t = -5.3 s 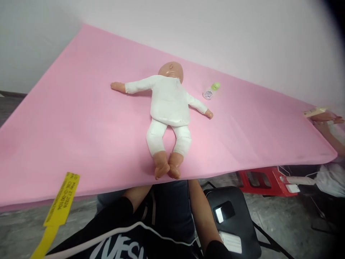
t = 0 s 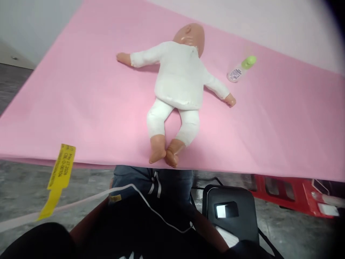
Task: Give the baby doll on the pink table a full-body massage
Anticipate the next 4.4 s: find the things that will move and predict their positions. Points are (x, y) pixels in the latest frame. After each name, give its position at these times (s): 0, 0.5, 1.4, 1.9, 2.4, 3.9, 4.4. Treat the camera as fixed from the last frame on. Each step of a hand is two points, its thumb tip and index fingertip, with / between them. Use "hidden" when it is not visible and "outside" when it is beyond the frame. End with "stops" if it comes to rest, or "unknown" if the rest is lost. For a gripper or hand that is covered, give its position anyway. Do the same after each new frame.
baby doll in white outfit: (180, 81) (180, 81) (176, 88) (172, 92) (170, 94) (169, 97) (169, 98)

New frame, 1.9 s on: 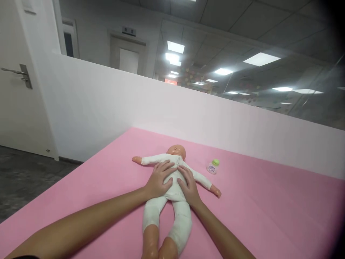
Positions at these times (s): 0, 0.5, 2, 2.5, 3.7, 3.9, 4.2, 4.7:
left hand: (171, 179)/(178, 170) (173, 178)/(178, 173) (173, 176)/(173, 180) (171, 179)/(174, 177) (170, 176)/(174, 179) (169, 176)/(174, 178) (169, 176)/(177, 174) (171, 177)/(176, 176)
right hand: (179, 179)/(178, 169) (179, 182)/(178, 170) (180, 183)/(177, 174) stops

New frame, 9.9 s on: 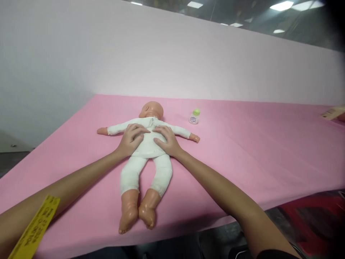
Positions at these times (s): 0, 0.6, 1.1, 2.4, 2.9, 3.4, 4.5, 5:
baby doll in white outfit: (148, 140) (150, 141) (148, 142) (146, 148) stops
left hand: (142, 136)/(149, 134) (143, 137)/(151, 135) (145, 145)/(150, 138) (139, 146)/(146, 140) stops
right hand: (153, 140)/(152, 133) (155, 141)/(153, 134) (154, 146)/(153, 135) stops

